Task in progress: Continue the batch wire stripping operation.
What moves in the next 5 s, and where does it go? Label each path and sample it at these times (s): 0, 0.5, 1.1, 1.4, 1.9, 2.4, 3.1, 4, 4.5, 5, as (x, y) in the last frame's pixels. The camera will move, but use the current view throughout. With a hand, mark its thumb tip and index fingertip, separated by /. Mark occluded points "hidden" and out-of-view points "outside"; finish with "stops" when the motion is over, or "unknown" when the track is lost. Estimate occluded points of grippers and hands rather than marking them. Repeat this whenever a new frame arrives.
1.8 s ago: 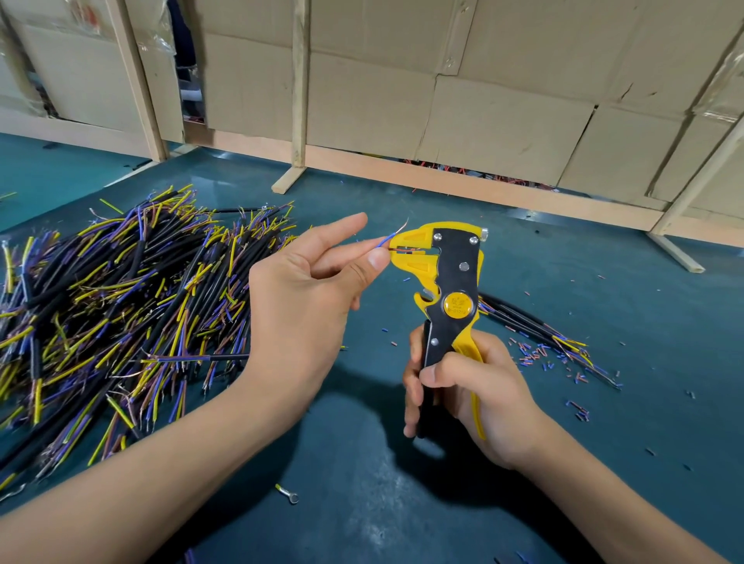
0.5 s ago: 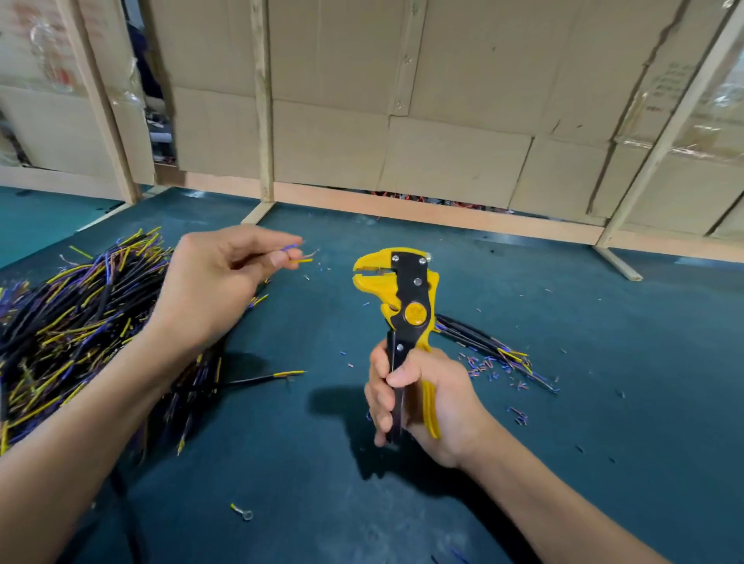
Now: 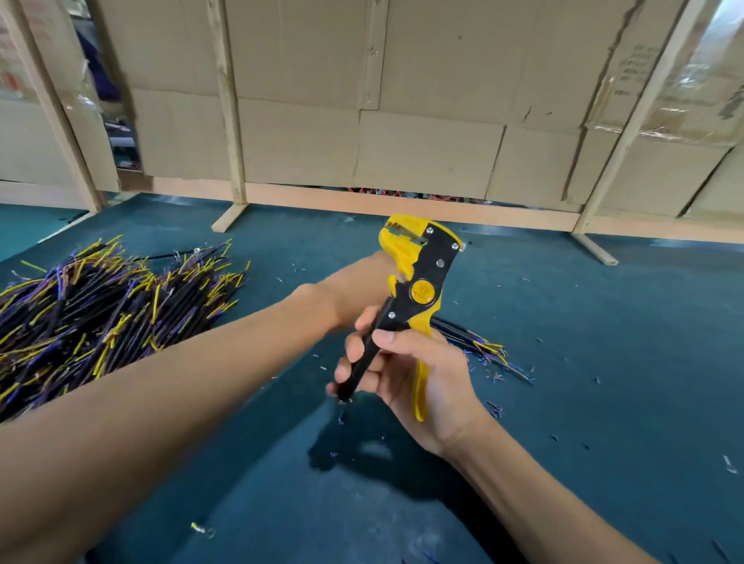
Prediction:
yellow and black wire stripper: (421, 292) (434, 289) (433, 294) (433, 293) (439, 294) (438, 294) (489, 286) (400, 295) (413, 294) (431, 291)
short black cable with colored wires: hidden hidden hidden (310, 254) (314, 330) (317, 326) (361, 344) (324, 268) (329, 264) (306, 278)
right hand: (371, 340)/(354, 329) (386, 328)/(370, 318) (385, 329)/(371, 320) (387, 324)/(373, 317) (383, 323)/(383, 312) (373, 339)/(379, 315) (416, 308)/(431, 295) (353, 340)/(351, 337) (355, 342)/(358, 323) (363, 333)/(370, 314)

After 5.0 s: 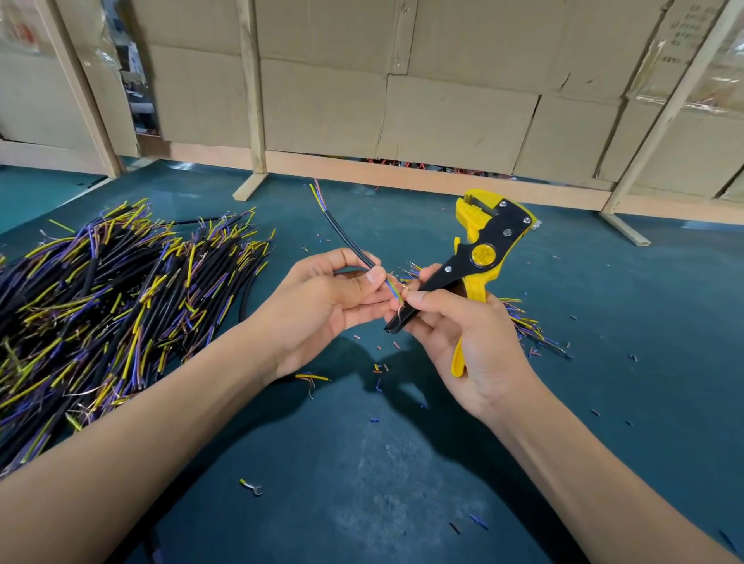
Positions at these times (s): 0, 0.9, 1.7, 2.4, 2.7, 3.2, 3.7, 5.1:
yellow and black wire stripper: (480, 257) (467, 258) (418, 281) (407, 291) (413, 287) (409, 290) (412, 293) (428, 291)
short black cable with colored wires: (348, 241) (349, 223) (309, 177) (282, 198) (288, 199) (298, 185) (297, 186) (293, 215)
left hand: (382, 277)/(384, 272) (378, 268)/(378, 253) (345, 228)/(348, 201) (333, 220)/(323, 198) (341, 225)/(333, 203) (352, 231)/(346, 205) (354, 236)/(352, 210) (357, 244)/(357, 230)
right hand: (405, 300)/(414, 279) (389, 314)/(405, 285) (367, 351)/(360, 327) (359, 361)/(348, 335) (361, 355)/(352, 330) (355, 356)/(351, 334) (355, 359)/(359, 342) (374, 374)/(390, 369)

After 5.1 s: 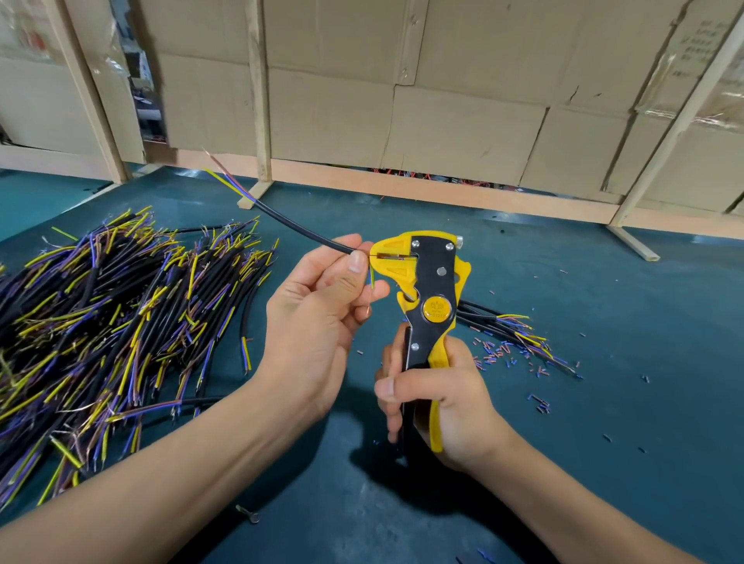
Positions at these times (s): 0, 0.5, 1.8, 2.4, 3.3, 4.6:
yellow and black wire stripper: (436, 310) (442, 299) (424, 307) (432, 303) (503, 277) (501, 278)
short black cable with colored wires: (298, 229) (297, 213) (269, 213) (272, 271) (315, 304) (386, 296)
left hand: (363, 260)/(364, 245) (348, 246)/(354, 241) (335, 223)/(335, 216) (357, 242)/(336, 244) (397, 295)/(399, 284) (390, 294)/(393, 292)
right hand: (378, 396)/(395, 391) (404, 390)/(415, 377) (375, 365)/(362, 346) (381, 357)/(369, 342) (421, 304)/(425, 294) (414, 310)/(430, 295)

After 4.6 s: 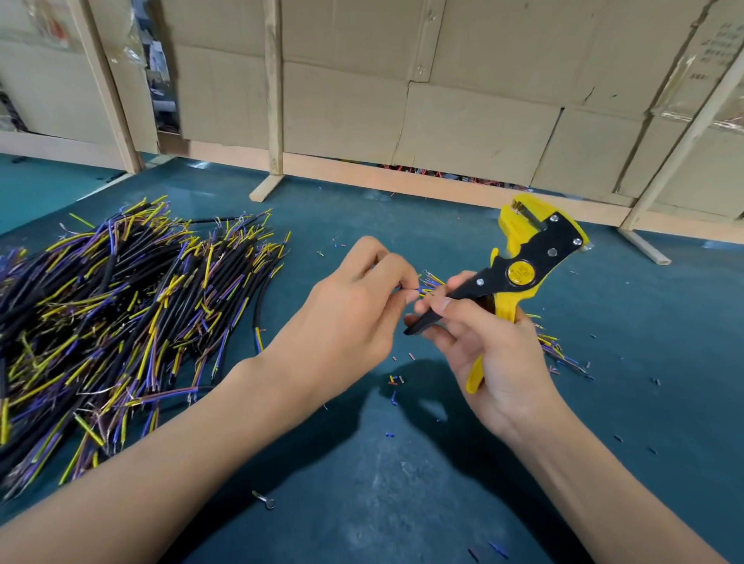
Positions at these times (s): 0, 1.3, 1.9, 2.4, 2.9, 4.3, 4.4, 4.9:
yellow and black wire stripper: (518, 274) (447, 299) (446, 300) (445, 300) (443, 300) (447, 303) stops
short black cable with colored wires: (402, 290) (339, 265) (344, 250) (337, 254) (334, 257) (336, 246) (336, 245) (338, 239)
left hand: (406, 288)/(409, 286) (372, 239)/(379, 231) (365, 241)/(373, 233) (371, 246)/(375, 237) (375, 240)/(381, 235) (370, 239)/(380, 231) (370, 240)/(378, 231) (368, 245)/(368, 240)
right hand: (430, 305)/(447, 290) (392, 360)/(388, 345) (392, 366)/(390, 353) (389, 363)/(387, 350) (387, 364)/(386, 349) (393, 370)/(390, 358) (391, 372)/(391, 359) (388, 373)/(390, 364)

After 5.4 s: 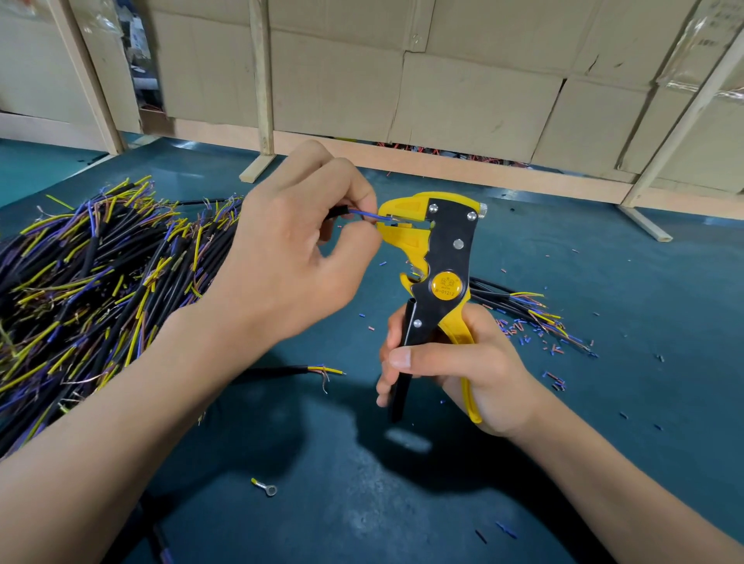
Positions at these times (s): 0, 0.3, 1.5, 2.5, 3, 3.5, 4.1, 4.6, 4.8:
yellow and black wire stripper: (445, 286) (444, 287) (444, 284) (454, 285) (450, 286) (456, 286) (454, 291) (467, 283) (466, 278)
short black cable with colored wires: (335, 212) (326, 217) (376, 233) (387, 222) (389, 225) (391, 227) (388, 230) (388, 235) (331, 223)
left hand: (354, 215)/(363, 218) (348, 208)/(358, 218) (358, 212)/(364, 217) (372, 205)/(384, 208) (375, 202)/(390, 204) (375, 209)/(389, 212) (371, 214)/(385, 220) (373, 220)/(386, 227) (368, 223)/(377, 233)
right hand: (392, 354)/(388, 345) (393, 356)/(389, 347) (390, 344)/(391, 341) (398, 347)/(396, 344) (396, 344)/(394, 339) (400, 351)/(400, 351) (400, 359)/(397, 359) (424, 366)/(427, 369) (432, 367)/(434, 365)

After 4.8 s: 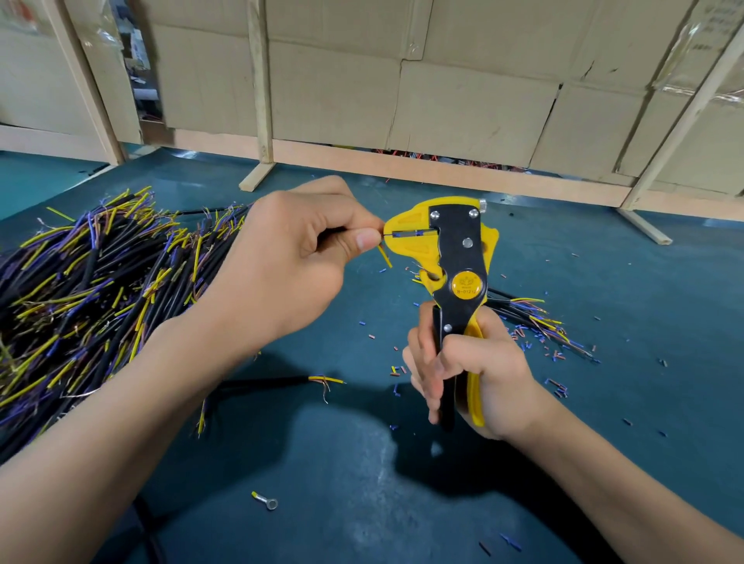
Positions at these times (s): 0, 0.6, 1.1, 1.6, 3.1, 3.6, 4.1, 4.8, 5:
yellow and black wire stripper: (465, 286) (468, 283) (504, 256) (571, 241) (497, 264) (557, 246) (549, 243) (555, 243) (496, 260)
short black cable with colored wires: (329, 233) (315, 231) (338, 234) (490, 251) hidden hidden hidden hidden hidden
short black cable with colored wires: hidden hidden hidden hidden (372, 292) (393, 294) (401, 310) (406, 270) (356, 221)
left hand: (366, 232)/(376, 242) (362, 244)/(380, 244) (376, 235)/(404, 219) (497, 258)/(503, 225) (382, 287)/(395, 272) (377, 300)/(374, 321) (371, 316)/(389, 336) (393, 337)/(415, 336) (380, 285)/(394, 278)
right hand: (432, 376)/(435, 374) (447, 373)/(442, 364) (465, 334)/(439, 312) (528, 266)/(527, 261) (429, 304)/(445, 290) (480, 272)/(497, 264) (486, 270)/(501, 264) (500, 256)/(509, 262) (439, 280)/(451, 287)

